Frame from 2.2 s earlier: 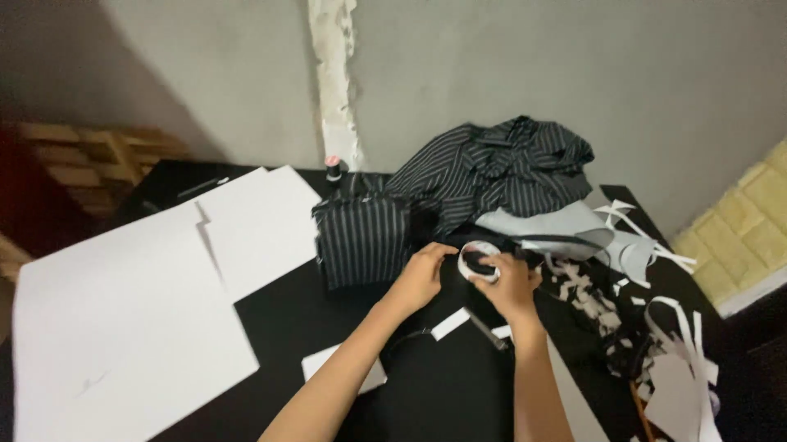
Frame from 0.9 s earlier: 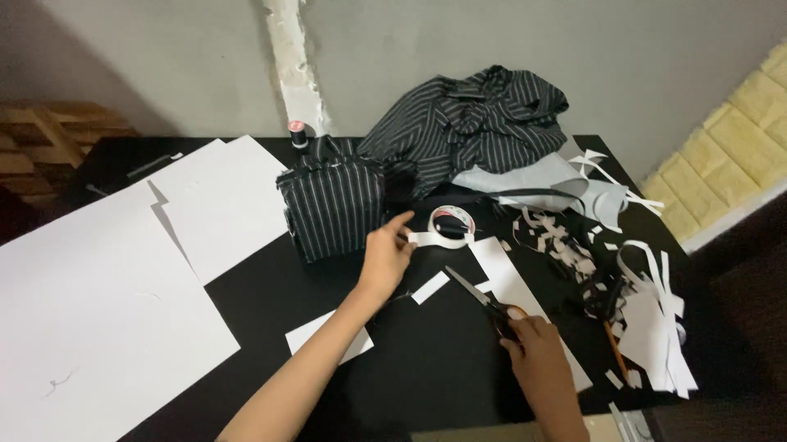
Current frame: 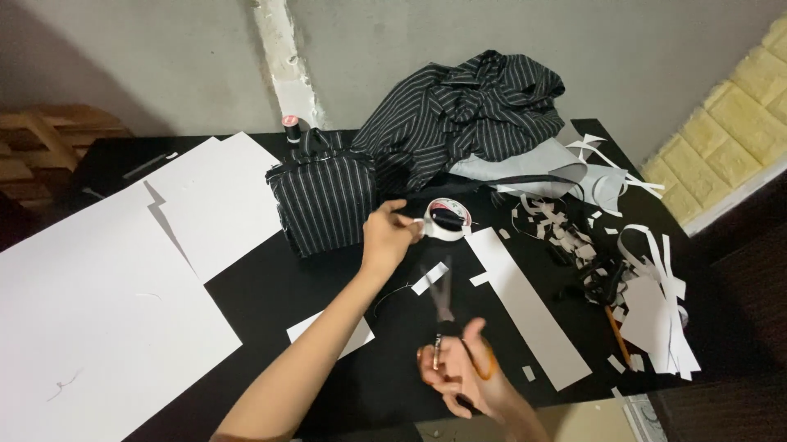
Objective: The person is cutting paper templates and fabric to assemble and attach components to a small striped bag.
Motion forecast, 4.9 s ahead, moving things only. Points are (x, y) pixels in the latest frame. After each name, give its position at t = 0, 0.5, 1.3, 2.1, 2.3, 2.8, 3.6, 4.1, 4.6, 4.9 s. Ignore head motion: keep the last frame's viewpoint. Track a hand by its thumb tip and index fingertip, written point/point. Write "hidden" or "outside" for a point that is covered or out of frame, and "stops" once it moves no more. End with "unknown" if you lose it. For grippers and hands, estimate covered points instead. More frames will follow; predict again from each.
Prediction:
roll of white double-sided tape: (446, 219) (453, 223) (454, 221) (454, 239) stops
scissors with black and orange handles: (445, 322) (443, 255) (443, 248) (411, 333) (368, 334) (374, 322) (375, 399) (341, 397) (336, 389) (343, 384)
long strip of white tape: hidden hidden hidden (325, 348) (316, 354) (305, 347) (273, 367) (273, 328) (283, 330) (283, 327)
left hand: (421, 224)/(408, 205) (433, 209)/(419, 189) (426, 196)/(415, 175) (296, 360)/(296, 363) (297, 368)/(299, 364) (286, 367)/(289, 370) (266, 370)/(261, 380) (272, 353)/(279, 345) (279, 354)/(287, 345) (279, 353)/(288, 344)
right hand: (483, 319)/(430, 367) (472, 249)/(418, 288) (460, 240)/(438, 279) (373, 360)/(371, 358) (326, 361)/(330, 356) (314, 361)/(316, 358) (349, 436)/outside (304, 430)/(326, 441) (299, 421)/(330, 436) (322, 419)/outside

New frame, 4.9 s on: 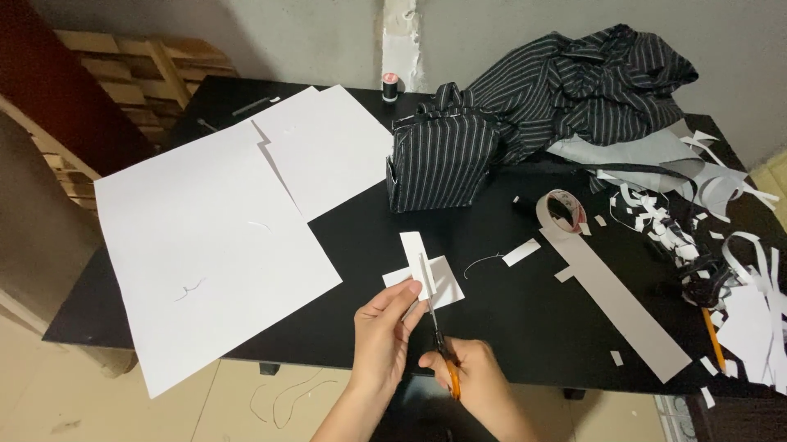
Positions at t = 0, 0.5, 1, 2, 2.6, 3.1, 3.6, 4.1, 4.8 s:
scissors with black and orange handles: (438, 331) (446, 328) (456, 336) (511, 288) (442, 346) (459, 328) (507, 285) (523, 281) (523, 281)
long strip of white tape: (417, 264) (426, 264) (432, 266) (444, 268) (415, 257) (446, 286) (442, 286) (416, 284) (398, 266)
left hand: (414, 287)/(418, 281) (417, 290)/(428, 285) (409, 267)/(413, 260) (435, 261)/(437, 256) (405, 249)/(412, 247) (439, 273)/(444, 275) (430, 274)/(439, 275) (380, 302)/(406, 285) (393, 305)/(392, 294)
right hand: (431, 356)/(431, 376) (437, 348)/(456, 376) (445, 365)/(459, 370) (470, 304)/(467, 284) (435, 361)/(453, 408) (437, 336)/(459, 379) (484, 305)/(514, 331) (462, 296)/(454, 280) (405, 269)/(408, 274)

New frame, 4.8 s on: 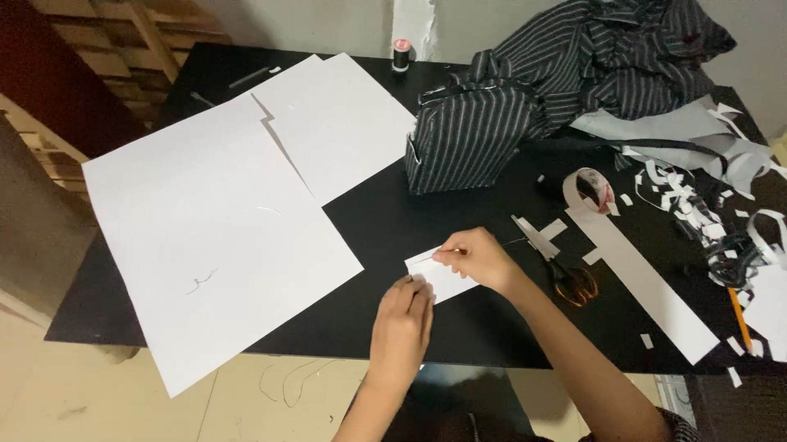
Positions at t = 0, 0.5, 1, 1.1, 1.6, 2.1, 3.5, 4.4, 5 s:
small white rectangular card: (443, 273) (443, 273) (443, 273) (443, 273) (443, 273) (446, 275) (448, 272) (456, 276) (487, 263)
narrow strip of white tape: (536, 238) (536, 238) (536, 238) (536, 238) (536, 238) (536, 238) (536, 238) (539, 233) (522, 261)
left hand: (432, 298)/(429, 286) (430, 295)/(429, 281) (428, 296)/(428, 281) (428, 298)/(428, 282) (429, 297)/(428, 280) (429, 296)/(431, 275) (437, 278)/(411, 247) (443, 296)/(428, 266) (540, 273)/(530, 240)
right hand: (436, 257)/(438, 261) (434, 250)/(441, 255) (441, 245)/(448, 253) (443, 246)/(450, 253) (437, 247)/(442, 252) (434, 249)/(442, 251) (459, 265)/(456, 244) (538, 238)/(545, 232) (536, 267)/(524, 267)

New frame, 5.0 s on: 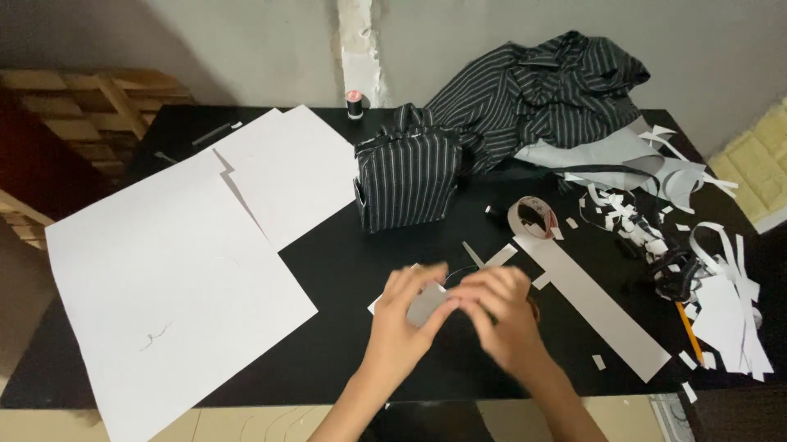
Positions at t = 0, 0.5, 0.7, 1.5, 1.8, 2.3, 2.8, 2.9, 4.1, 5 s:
small white rectangular card: (412, 300) (412, 300) (412, 308) (415, 311) (414, 316) (417, 319) (410, 300) (411, 299) (420, 300) (434, 285)
narrow strip of white tape: (453, 293) (468, 310) (490, 311) (409, 284) (413, 291) (419, 297) (416, 283) (417, 282) hidden hidden
left hand: (456, 306)/(447, 274) (421, 317)/(416, 271) (416, 313)/(439, 270) (390, 294)/(419, 286) (388, 298)/(421, 296) (409, 305)/(426, 301) (394, 286)/(415, 283) (393, 284)/(414, 281) (394, 269)/(402, 279) (386, 277)/(399, 275)
right hand: (465, 299)/(455, 299) (476, 325)/(476, 310) (501, 316)/(502, 304) (414, 297)/(417, 301) (416, 301)/(421, 309) (417, 300)/(424, 310) (406, 284)/(412, 285) (405, 282)/(412, 282) (435, 274)/(434, 273) (465, 263)/(464, 253)

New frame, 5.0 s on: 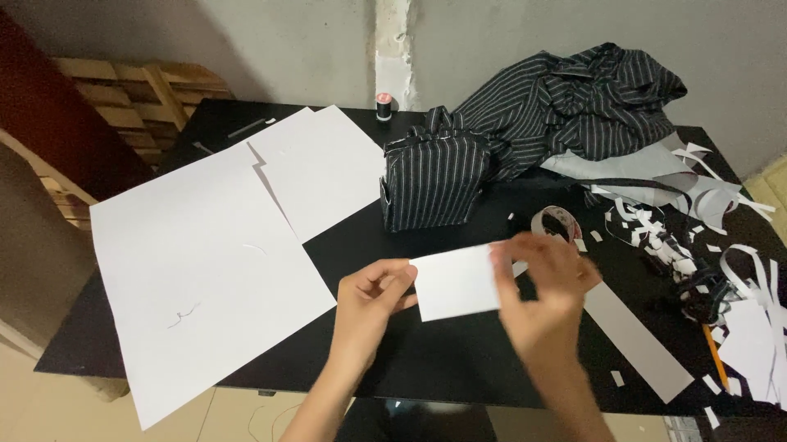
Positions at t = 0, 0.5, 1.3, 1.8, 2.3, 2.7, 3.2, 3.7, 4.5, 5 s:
roll of white double-sided tape: (556, 226) (556, 226) (556, 226) (556, 226) (565, 221) (567, 219) (567, 219) (607, 233) (598, 233) (598, 235)
scissors with black and orange handles: (513, 283) (513, 283) (513, 283) (572, 281) (567, 309) (625, 346) (684, 363) (622, 285) (610, 267) (605, 262)
small white rectangular card: (457, 282) (450, 268) (434, 312) stops
left hand: (412, 271)/(424, 270) (432, 285)/(441, 288) (461, 280)/(459, 258) (549, 249)/(541, 239) (566, 248)/(553, 234) (544, 242)/(543, 234) (557, 242)/(560, 242) (591, 228)/(591, 236) (586, 222)/(579, 226) (587, 220)/(583, 227)
right hand: (490, 262)/(490, 252) (448, 284)/(447, 282) (583, 270)/(578, 257) (534, 327)/(545, 315) (575, 350)/(578, 344) (639, 398)/(645, 390) (644, 379)/(645, 381) (608, 309)/(564, 341) (603, 285)/(562, 316) (590, 278)/(577, 313)

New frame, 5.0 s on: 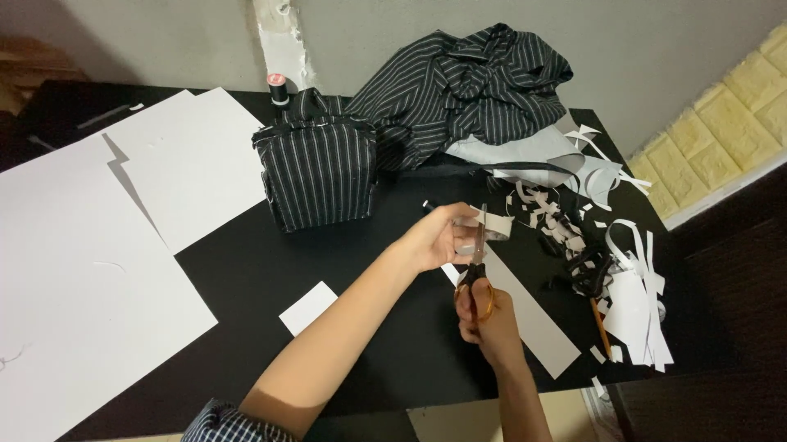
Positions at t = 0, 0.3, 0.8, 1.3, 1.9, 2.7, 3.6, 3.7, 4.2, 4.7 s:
roll of white double-sided tape: (491, 227) (472, 225) (458, 237) stops
scissors with black and orange handles: (476, 266) (485, 278) (480, 300) (413, 349) (391, 357) (422, 289) stops
small square of white tape: hidden hidden (425, 213) (376, 286) (346, 299) (311, 344) (305, 303) (305, 303) (304, 306) hidden
left hand: (477, 214)/(475, 220) (461, 217)/(460, 218) (430, 220)/(425, 223) (371, 302)/(370, 303) (344, 318)/(345, 315) (292, 357)/(304, 377) (293, 365)/(292, 333) stops
right hand: (479, 275)/(471, 311) (522, 277)/(468, 326) (508, 290)/(478, 353) (416, 375)/(416, 399) (393, 384)/(395, 410) (329, 364)/(319, 348) (311, 298)/(313, 303) (311, 298)/(313, 304) (307, 298)/(324, 309) (392, 250)/(388, 241)

